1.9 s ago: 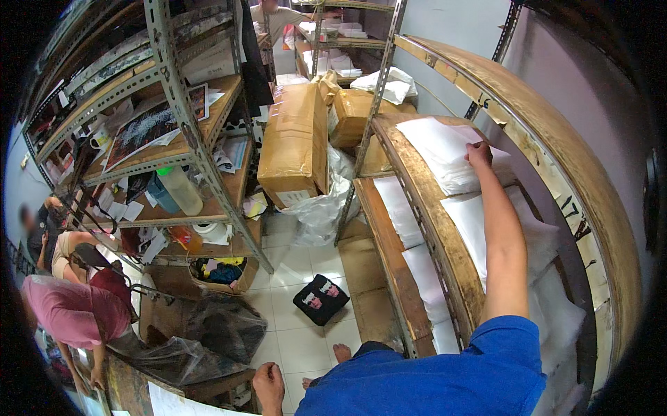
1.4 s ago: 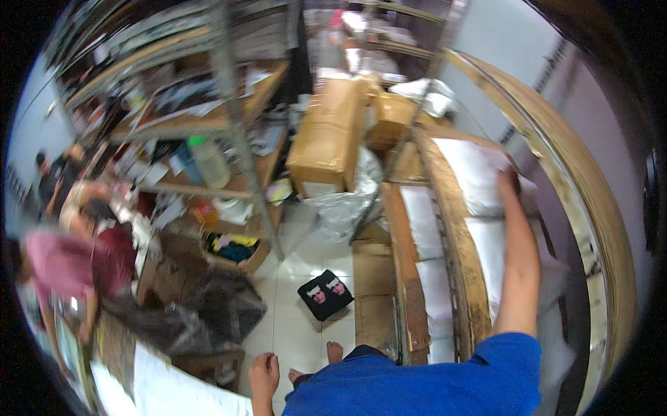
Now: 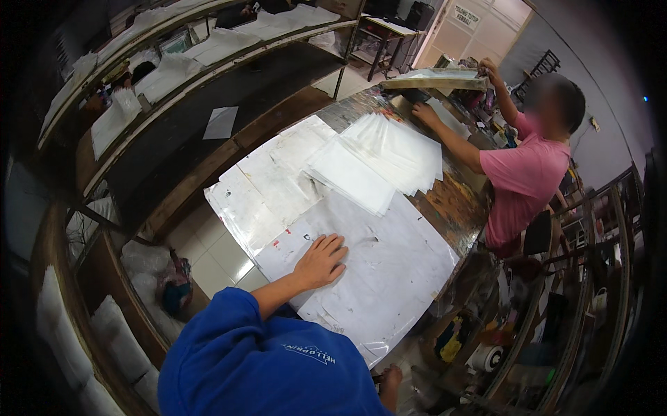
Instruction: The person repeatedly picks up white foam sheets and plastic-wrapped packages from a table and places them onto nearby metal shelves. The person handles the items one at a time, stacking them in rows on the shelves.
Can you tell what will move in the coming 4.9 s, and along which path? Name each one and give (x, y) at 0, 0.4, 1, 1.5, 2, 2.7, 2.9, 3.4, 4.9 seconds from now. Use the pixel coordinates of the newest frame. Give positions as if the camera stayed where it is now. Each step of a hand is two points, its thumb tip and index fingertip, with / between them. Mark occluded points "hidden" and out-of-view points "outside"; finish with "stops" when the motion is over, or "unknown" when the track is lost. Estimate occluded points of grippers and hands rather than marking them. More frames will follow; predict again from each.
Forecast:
translucent white printed plastic bag: (448, 119) (448, 119) (448, 119) (402, 206) (443, 356) outside outside outside outside
left hand: (343, 267)/(346, 249) (343, 267)/(346, 249) (364, 253)/(370, 238) (385, 215)/(384, 214) (403, 351)/(404, 350) outside (424, 396)/(425, 395) (429, 368)/(432, 373) (391, 288)/(390, 264)
right hand: (394, 364)/(388, 364) (368, 374)/(365, 376) (366, 380)/(361, 383) (348, 391)/(342, 393) (411, 380)/(416, 373) outside outside outside outside

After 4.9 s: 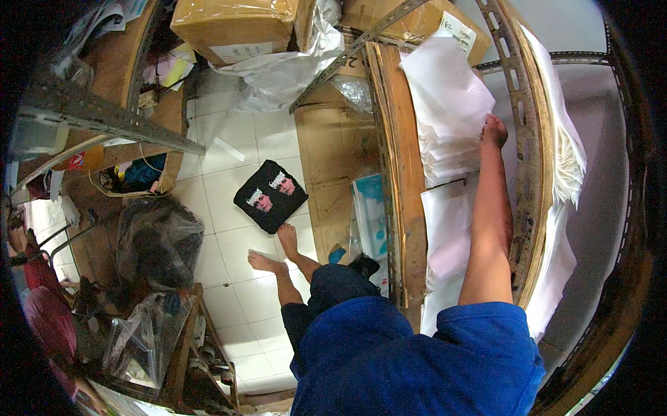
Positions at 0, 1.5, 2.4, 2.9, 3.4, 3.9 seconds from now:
translucent white printed plastic bag: (446, 88) hidden hidden (448, 118) (448, 118) hidden
translucent white printed plastic bag: hidden hidden outside (209, 414) (294, 290) (463, 95)
left hand: (209, 412)/outside (224, 405)/(211, 408) outside (239, 380)/(238, 382) (217, 383)/(211, 378) (219, 397)/(208, 400)
right hand: (486, 114)/(486, 115) (290, 220)/(287, 213) (265, 325)/(264, 321) (241, 381)/(227, 369) (323, 189)/(319, 172) (448, 118)/(443, 119)

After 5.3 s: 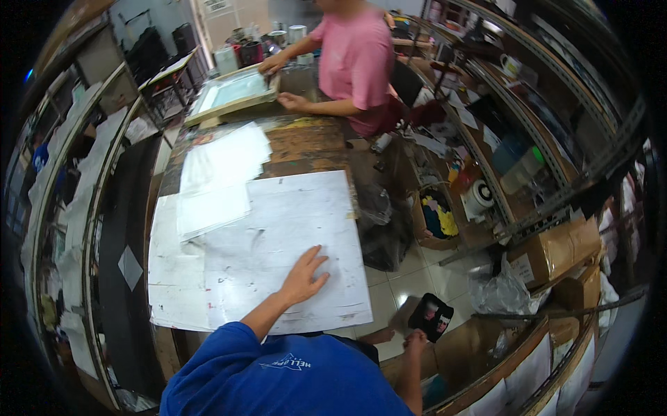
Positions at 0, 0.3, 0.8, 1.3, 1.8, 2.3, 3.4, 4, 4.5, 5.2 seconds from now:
translucent white printed plastic bag: hidden (214, 102) (214, 102) (214, 102) (214, 102) (283, 186) (491, 375) outside (488, 409) (488, 409)
left hand: (327, 277)/(326, 261) (232, 269)/(226, 254) (229, 269)/(222, 254) (227, 269)/(223, 255) (254, 248)/(253, 234) (282, 213)/(282, 212) (354, 279)/(355, 272) (352, 274)/(345, 268) (350, 275)/(345, 270) (352, 278)/(350, 273)
right hand: (417, 330)/(416, 331) (368, 343)/(367, 344) (346, 355)/(349, 356) (344, 338)/(348, 338) (346, 353)/(349, 354) (354, 355)/(355, 354) (477, 407)/(479, 406) outside outside (489, 385)/(489, 387)

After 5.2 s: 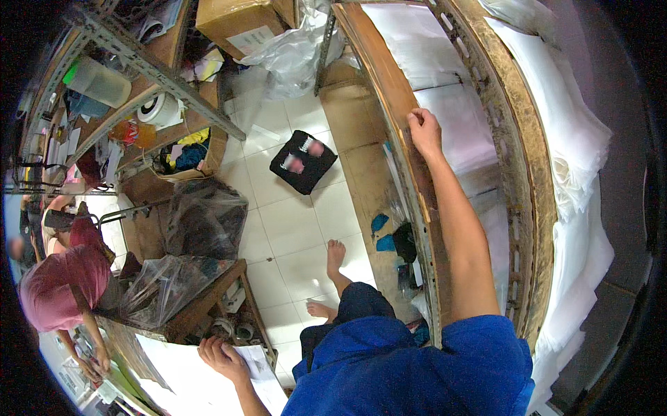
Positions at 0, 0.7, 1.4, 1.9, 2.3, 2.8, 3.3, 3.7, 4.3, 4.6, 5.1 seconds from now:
translucent white printed plastic bag: hidden hidden outside (193, 406) (189, 388) (259, 361) (356, 233) (440, 113) (442, 127) (458, 128) (458, 128)
left hand: (224, 346)/(221, 344) (237, 363)/(231, 360) (245, 413)/(241, 412) (221, 408)/(212, 409) (213, 392)/(213, 392) (297, 359)/(294, 362) (242, 356)/(235, 350) (241, 362)/(223, 355) (243, 363)/(225, 358) (244, 361)/(225, 357) (264, 388)/(252, 385)
right hand: (409, 116)/(413, 112) (344, 297)/(345, 294) (325, 330)/(325, 319) (361, 311)/(363, 307) (347, 319)/(349, 315) (299, 364)/(293, 348) (399, 201)/(404, 186) (462, 144)/(458, 146) (466, 148)/(462, 150) (442, 182)/(445, 177) (374, 295)/(378, 287)

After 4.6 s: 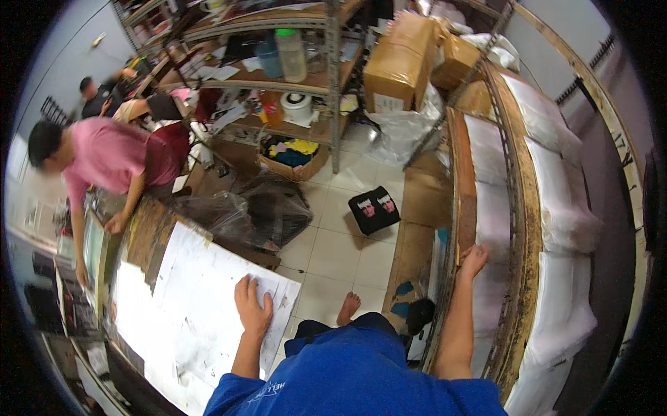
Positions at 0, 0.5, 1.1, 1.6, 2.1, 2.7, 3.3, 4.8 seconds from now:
translucent white printed plastic bag: hidden hidden hidden (75, 319) (75, 319) (147, 326) (179, 286) (462, 309)
left hand: (266, 296)/(255, 282) (260, 331)/(254, 320) (230, 364)/(222, 356) (231, 363)/(222, 356) (230, 362)/(222, 356) (188, 335)/(179, 329) (202, 306)/(200, 304) (249, 334)/(244, 321)
right hand: (476, 245)/(478, 245) (380, 330)/(385, 327) (356, 381)/(360, 379) (359, 362)/(362, 353) (355, 356)/(360, 350) (357, 362)/(361, 358) (347, 360)/(352, 354) (500, 319)/(502, 317)

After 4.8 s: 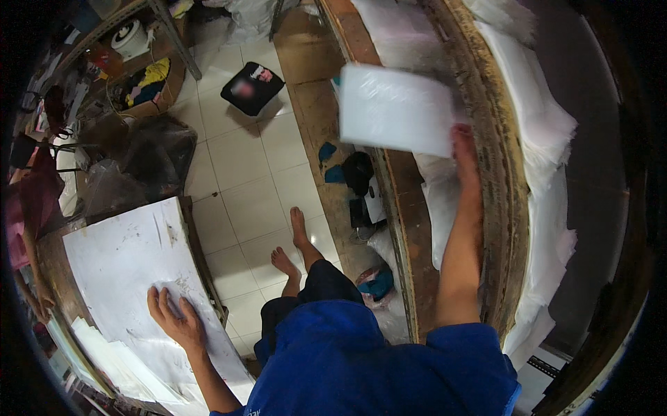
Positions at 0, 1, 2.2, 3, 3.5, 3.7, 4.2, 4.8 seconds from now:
translucent white printed plastic bag: (398, 110) (426, 107) hidden hidden hidden hidden (431, 128) (431, 128)
translucent white printed plastic bag: hidden hidden hidden (83, 377) (107, 328) (109, 316) (212, 315) (225, 386)
left hand: (178, 302)/(163, 291) (175, 308)/(161, 297) (184, 301)/(168, 293) (171, 323)/(162, 317) (134, 325)/(129, 323) (138, 320)/(139, 319) (263, 310)/(260, 310) (318, 316)/(326, 302)
right hand: (452, 131)/(452, 130) (452, 110)/(462, 107) (409, 94)/(425, 90) (276, 245)/(274, 240) (285, 255)/(283, 246) (283, 263)/(282, 255) (267, 285)/(267, 277) (284, 311)/(282, 296)

